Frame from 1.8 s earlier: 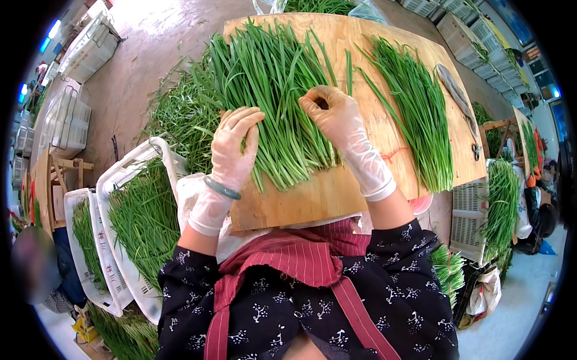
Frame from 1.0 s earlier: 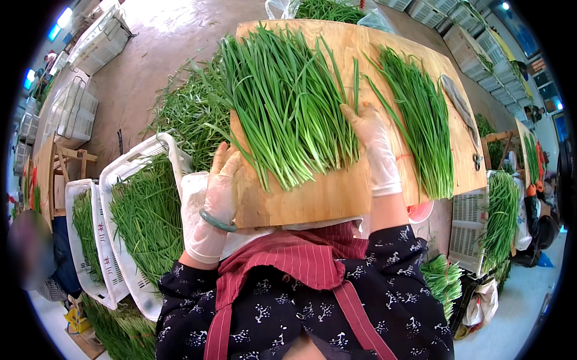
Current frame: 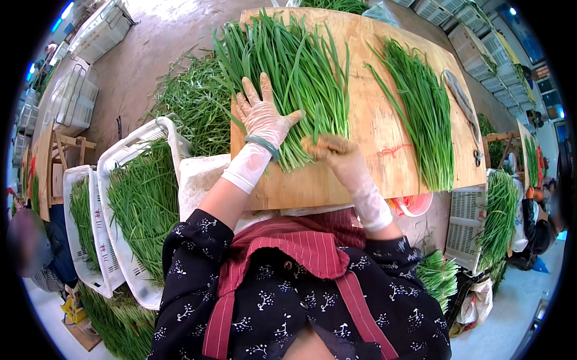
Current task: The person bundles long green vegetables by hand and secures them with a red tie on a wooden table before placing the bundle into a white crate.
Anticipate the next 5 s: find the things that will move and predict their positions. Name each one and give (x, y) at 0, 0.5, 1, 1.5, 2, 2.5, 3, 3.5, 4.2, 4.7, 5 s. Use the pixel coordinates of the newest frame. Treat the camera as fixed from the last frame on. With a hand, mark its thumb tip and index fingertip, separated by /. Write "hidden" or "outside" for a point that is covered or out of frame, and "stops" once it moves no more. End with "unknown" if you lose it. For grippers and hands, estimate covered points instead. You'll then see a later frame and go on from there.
bunch of green garlic chives: (288, 92) (286, 92) (285, 89) (285, 89) (281, 82) (277, 78) (278, 87) (281, 92) (287, 92) (258, 93) (264, 102)
left hand: (300, 113)/(262, 73) (294, 112)/(255, 74) (255, 119)/(221, 100) (261, 119)/(232, 96) (313, 136)/(321, 109) (316, 137)/(323, 109) (254, 132)/(244, 103) (255, 102)/(259, 102) (265, 108)/(241, 96) (251, 95)/(258, 95) (274, 101)/(274, 90)
right hand: (312, 150)/(312, 140) (355, 210)/(347, 199) (333, 128)/(362, 98) (349, 109)/(365, 90) (300, 35)/(313, 35) (310, 50)/(304, 54) (345, 39)/(351, 35) (303, 89)/(328, 76) (323, 160)/(329, 156) (250, 119)/(284, 86) (256, 124)/(283, 88)

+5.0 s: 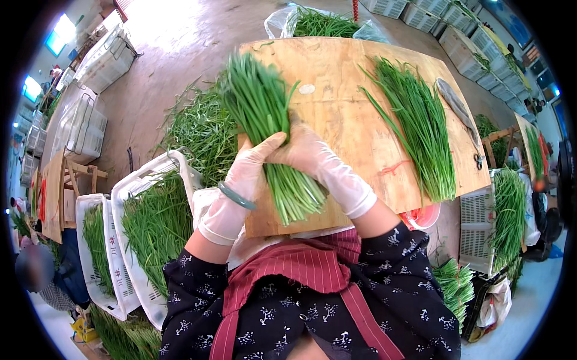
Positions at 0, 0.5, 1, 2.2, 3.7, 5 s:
bunch of green garlic chives: (269, 135) (287, 134) (289, 145) (281, 149) (305, 121) (411, 121)
left hand: (278, 134)/(277, 123) (294, 140)/(307, 139) (301, 156)/(304, 150) (297, 156)/(298, 150) (337, 126)/(338, 123) (435, 133)/(423, 134)
right hand: (262, 156)/(285, 120) (293, 171)/(317, 122) (295, 180)/(313, 142) (285, 189)/(307, 140) (331, 151)/(343, 119) (426, 162)/(451, 141)

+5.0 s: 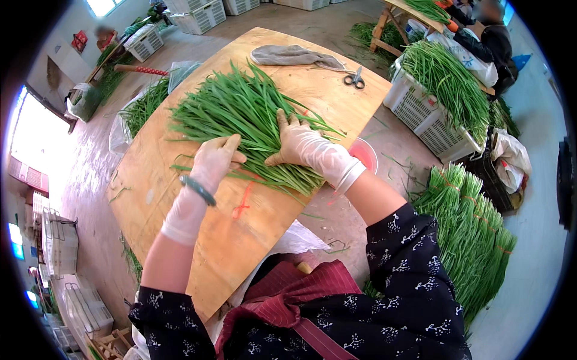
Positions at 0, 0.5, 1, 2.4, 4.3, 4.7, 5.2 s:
bunch of untrimmed green garlic chives: hidden hidden hidden hidden (202, 359) (216, 359) (229, 354)
left hand: (242, 136)/(244, 142) (253, 173)/(253, 152) (240, 211)/(233, 201) outside/(175, 359) outside outside outside
right hand: (269, 165)/(286, 109) (309, 114)/(316, 116) (316, 108)/(312, 105) (190, 149)/(193, 145) (193, 357)/outside (195, 337)/(198, 343) (198, 329)/(200, 334)

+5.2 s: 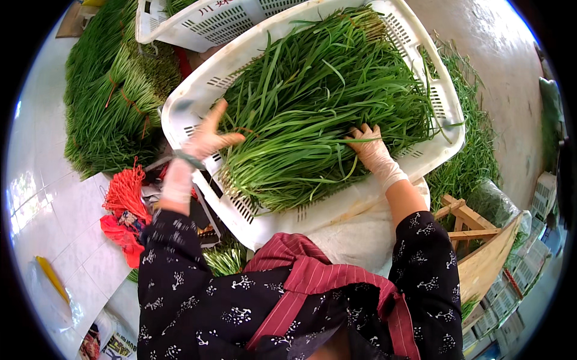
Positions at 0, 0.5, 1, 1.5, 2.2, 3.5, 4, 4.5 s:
bunch of untrimmed green garlic chives: (293, 153) (311, 126) (300, 125) (307, 137) (306, 142) (492, 212) (497, 295) (463, 286)
left hand: (242, 139)/(222, 100) (256, 173)/(240, 138) (247, 170)/(253, 149) (282, 209)/(282, 182) (306, 231)/(301, 203) (262, 176)/(263, 141) (439, 240)/(446, 211) (474, 268)/(468, 260)
right hand: (359, 144)/(348, 136) (360, 147)/(345, 122) (272, 226)/(274, 202) (273, 182)/(271, 189) (283, 190)/(278, 192) (465, 283)/(439, 229) (470, 316)/(481, 285) (426, 320)/(428, 303)

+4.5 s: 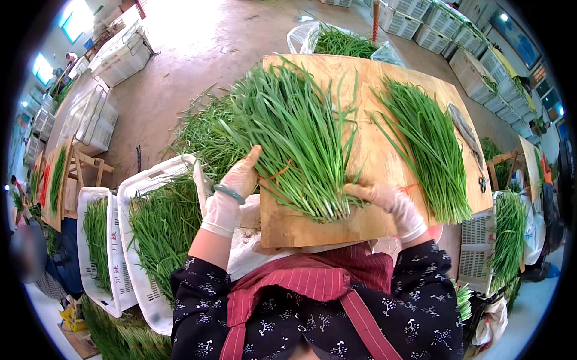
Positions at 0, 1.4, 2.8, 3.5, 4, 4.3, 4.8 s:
bunch of untrimmed green garlic chives: (296, 144) (315, 95) (286, 78) (152, 102) (131, 117) (133, 133) (125, 145)
left hand: (255, 146)/(268, 145) (339, 94)/(329, 62) (288, 0)/(295, 3) (91, 89)/(98, 83) (75, 122)/(82, 109) (74, 137)/(82, 124) (68, 165)/(72, 142)
right hand: (345, 190)/(340, 182) (306, 127)/(306, 57) (336, 60)/(299, 65) (332, 142)/(323, 145) (195, 148)/(196, 138) (252, 188)/(250, 181) (208, 116)/(205, 111)

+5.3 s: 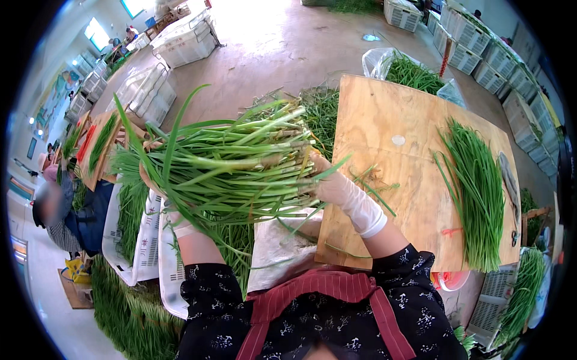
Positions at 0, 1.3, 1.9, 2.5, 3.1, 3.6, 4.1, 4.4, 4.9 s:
bunch of untrimmed green garlic chives: (221, 166) (194, 192) (175, 202) (170, 210) (148, 200) (138, 201) (145, 203) (143, 214) (180, 191)
left hand: (142, 162)/(148, 144) (115, 202)/(116, 191) (108, 216)/(108, 206) (101, 218)/(100, 217) (121, 216)/(134, 198) (134, 203)/(134, 183) (136, 201)/(134, 189) (113, 211)/(109, 200) (157, 194)/(166, 179)
right hand: (292, 178)/(285, 145) (310, 158)/(303, 155) (257, 153)/(249, 161) (348, 125)/(342, 121) (258, 164)/(259, 170) (281, 165)/(283, 164) (298, 165)/(299, 162) (313, 147)/(310, 121) (261, 94)/(265, 88)

